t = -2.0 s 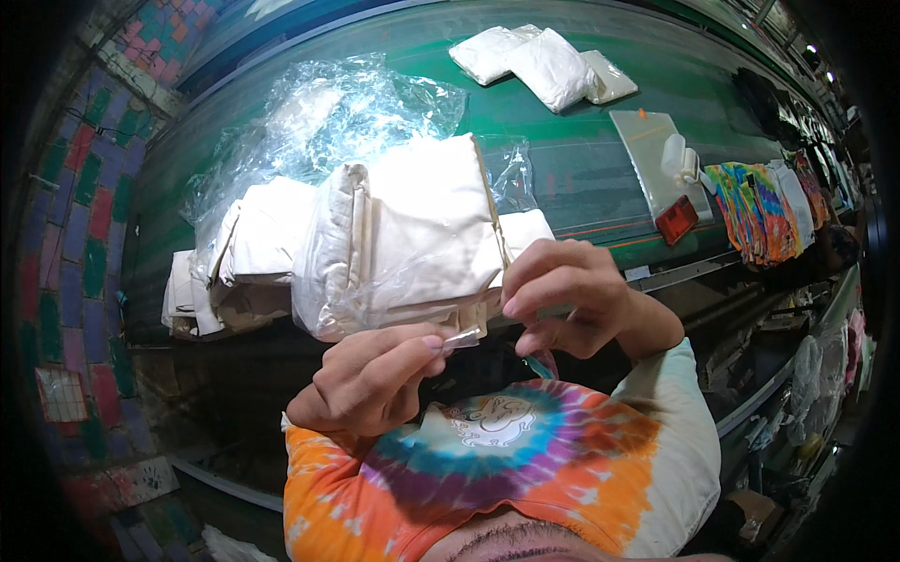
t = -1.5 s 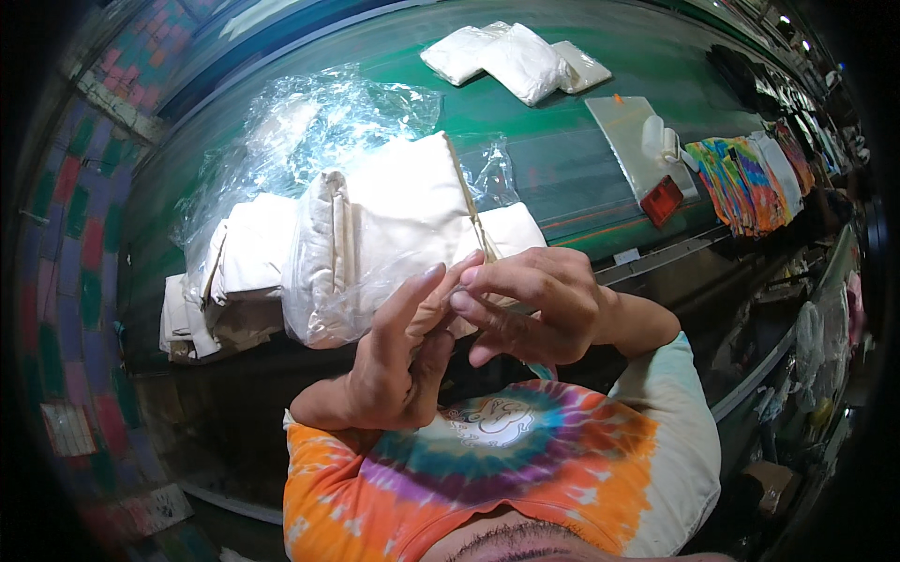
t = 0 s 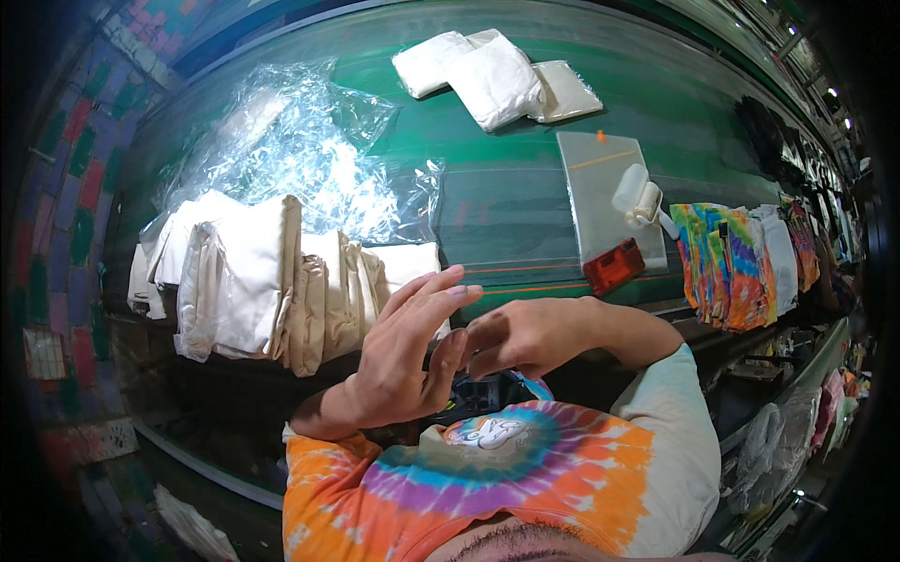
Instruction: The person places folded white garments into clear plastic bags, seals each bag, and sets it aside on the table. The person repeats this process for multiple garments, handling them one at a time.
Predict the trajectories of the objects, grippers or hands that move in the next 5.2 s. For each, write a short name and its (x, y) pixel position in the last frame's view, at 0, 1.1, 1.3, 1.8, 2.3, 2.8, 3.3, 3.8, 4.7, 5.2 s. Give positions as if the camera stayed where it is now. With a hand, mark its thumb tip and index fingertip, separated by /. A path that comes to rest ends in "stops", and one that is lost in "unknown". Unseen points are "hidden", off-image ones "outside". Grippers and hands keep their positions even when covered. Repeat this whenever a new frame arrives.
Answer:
folded white garment in clear plastic bag: (495, 81) (495, 83) (494, 84) (486, 89) (439, 209) (442, 237) (440, 238) (482, 248) (468, 283) (468, 283)
left hand: (458, 329)/(466, 289) (456, 232)/(455, 209) (449, 223)/(449, 207) (450, 222)/(451, 209) (451, 241)/(436, 216) (470, 281)/(460, 281) (473, 282)/(471, 278) (469, 275)/(465, 260) (450, 250)/(456, 221) (462, 248)/(454, 219)
right hand: (501, 375)/(475, 372) (531, 122)/(544, 123) (525, 117)/(539, 114) (520, 121)/(521, 119) (498, 225)/(506, 232) (488, 269)/(490, 259) (478, 267)/(478, 254) (517, 232)/(505, 221) (484, 237)/(473, 229) (493, 242)/(488, 234)

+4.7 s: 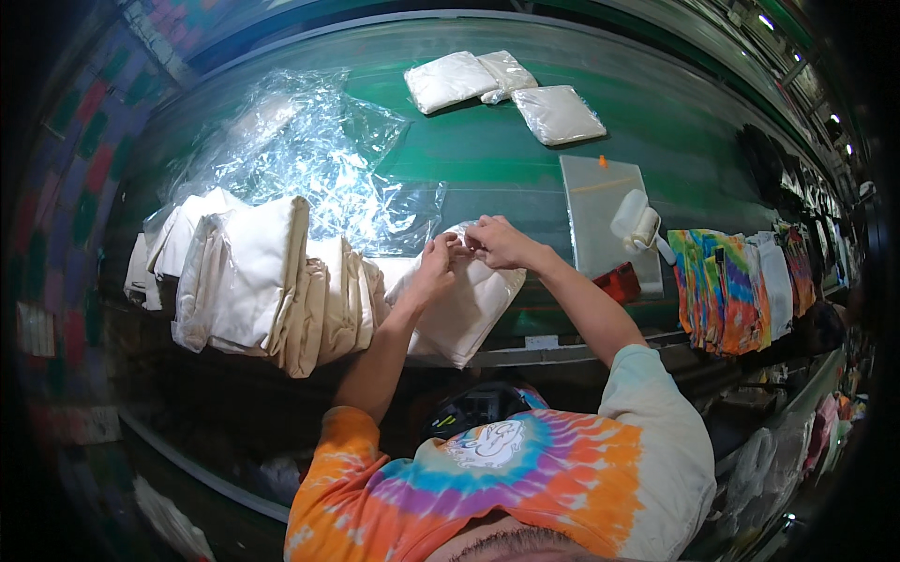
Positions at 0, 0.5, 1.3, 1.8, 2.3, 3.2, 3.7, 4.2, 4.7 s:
folded white garment in clear plastic bag: (465, 299) (465, 300) (471, 303) (471, 301) (471, 295) (472, 255) stops
left hand: (449, 266)/(457, 238) (461, 264)/(455, 235) (476, 281)/(465, 236) (482, 283)/(464, 236) (492, 271)/(467, 237) (492, 286)/(506, 266) (491, 292)/(503, 273) stops
right hand: (484, 255)/(473, 246) (492, 260)/(487, 252) (489, 272)/(482, 264) (492, 271)/(484, 259) (498, 263)/(497, 258) (510, 265)/(517, 258) (507, 260)/(512, 255) (506, 257)/(506, 253) (508, 265)/(511, 258)

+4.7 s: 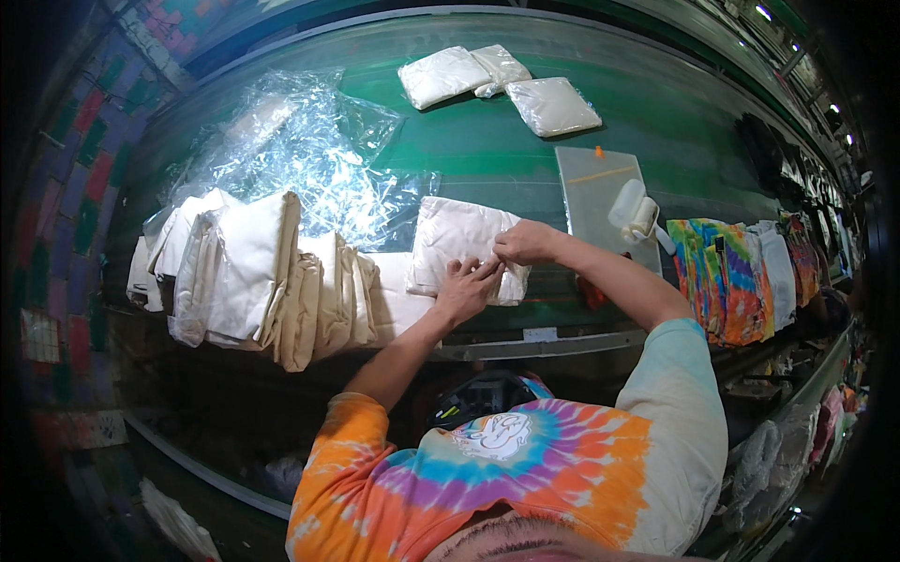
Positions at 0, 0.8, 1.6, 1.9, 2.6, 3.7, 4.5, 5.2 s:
right hand: (505, 258)/(507, 251) (496, 239)/(500, 236) (500, 255)/(498, 248) (497, 254)/(498, 245) (491, 249)/(492, 244) (486, 246)/(491, 238) (500, 230)/(503, 230) (542, 218)/(538, 223)

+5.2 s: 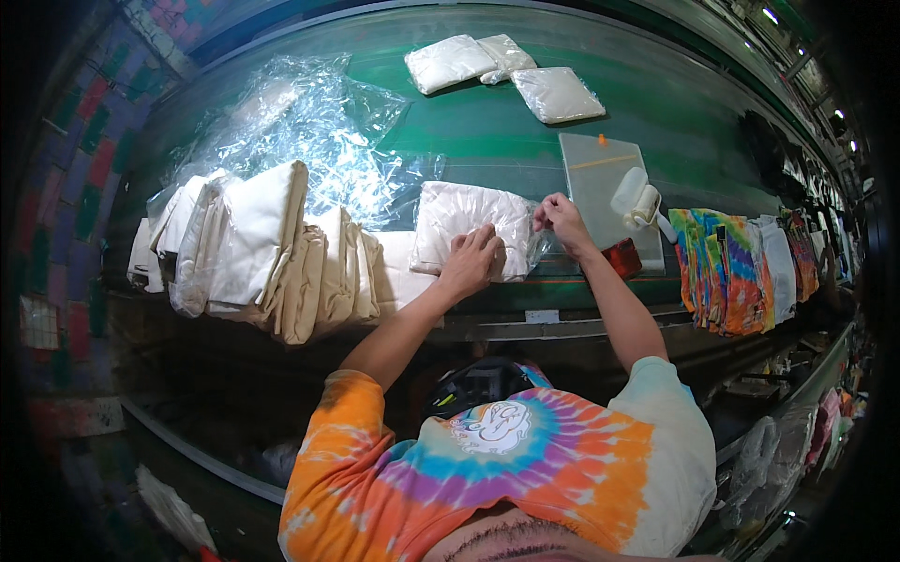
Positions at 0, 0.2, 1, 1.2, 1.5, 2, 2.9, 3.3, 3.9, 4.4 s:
folded white garment in clear plastic bag: (475, 229) (473, 229) (524, 193) (523, 190) (497, 202) (486, 214) (469, 234) (460, 240) (451, 237) (439, 247)
left hand: (490, 259)/(496, 241) (486, 249)/(488, 237) (513, 165)/(505, 169) (466, 175)/(453, 168) (489, 160)/(497, 124) (471, 159)/(475, 157) (465, 190)/(456, 188) (450, 206)/(448, 198) (448, 210)/(433, 210) (452, 236)/(449, 244)
right hand: (545, 201)/(541, 206) (570, 207)/(564, 213) (580, 112)/(570, 122) (565, 105)/(556, 116) (529, 118)/(522, 131) (526, 120)/(516, 130) (477, 165)/(470, 163) (459, 170)/(463, 182) (457, 170)/(460, 181) (438, 201)/(440, 203)

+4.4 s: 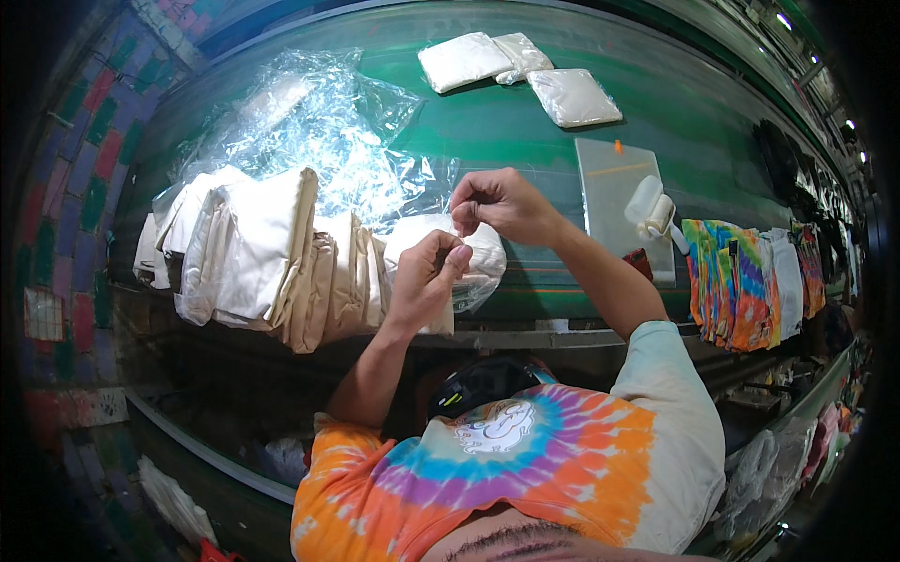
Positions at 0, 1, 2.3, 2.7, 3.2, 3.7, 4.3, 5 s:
folded white garment in clear plastic bag: (453, 260) (438, 267) (438, 278) (434, 276) (438, 271) (438, 279) stops
left hand: (467, 249)/(463, 256) (437, 257)/(438, 236) (423, 280)/(409, 265) (430, 264)/(427, 261) (431, 285)/(427, 290) (420, 280)/(420, 286) stops
right hand: (453, 212)/(454, 214) (465, 180)/(437, 199) (430, 254)/(431, 252) (433, 254)/(427, 246) (441, 216)/(426, 209) (423, 269)/(421, 257) (428, 249)/(428, 248) (415, 247)/(417, 247)

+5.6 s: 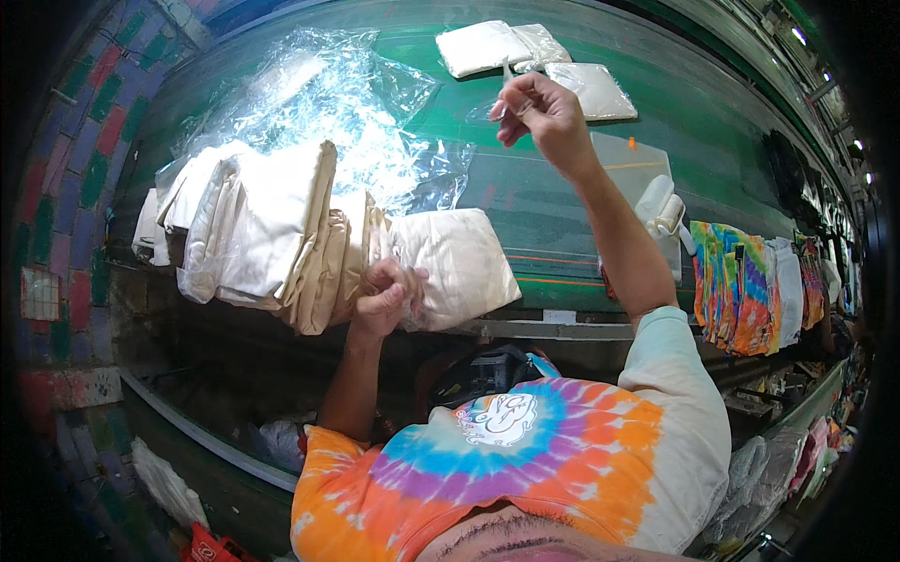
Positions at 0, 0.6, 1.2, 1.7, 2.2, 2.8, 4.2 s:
folded white garment in clear plastic bag: (453, 267) (458, 242) (458, 242) (456, 242) (455, 243) (457, 239) (493, 198)
strip of clear tape: (503, 87) (498, 199) (492, 279) hidden hidden hidden hidden
left hand: (402, 287)/(400, 291) (413, 245)/(402, 228) (487, 277)/(490, 269) (439, 281)/(437, 275) (418, 316)/(416, 320) (442, 323)/(435, 321) (446, 161)/(454, 150)
right hand: (505, 96)/(499, 110) (507, 229)/(483, 223) (496, 270)/(497, 278) (503, 243)/(511, 231) (485, 240)/(499, 224) (502, 233)/(510, 236) (516, 158)/(523, 127)

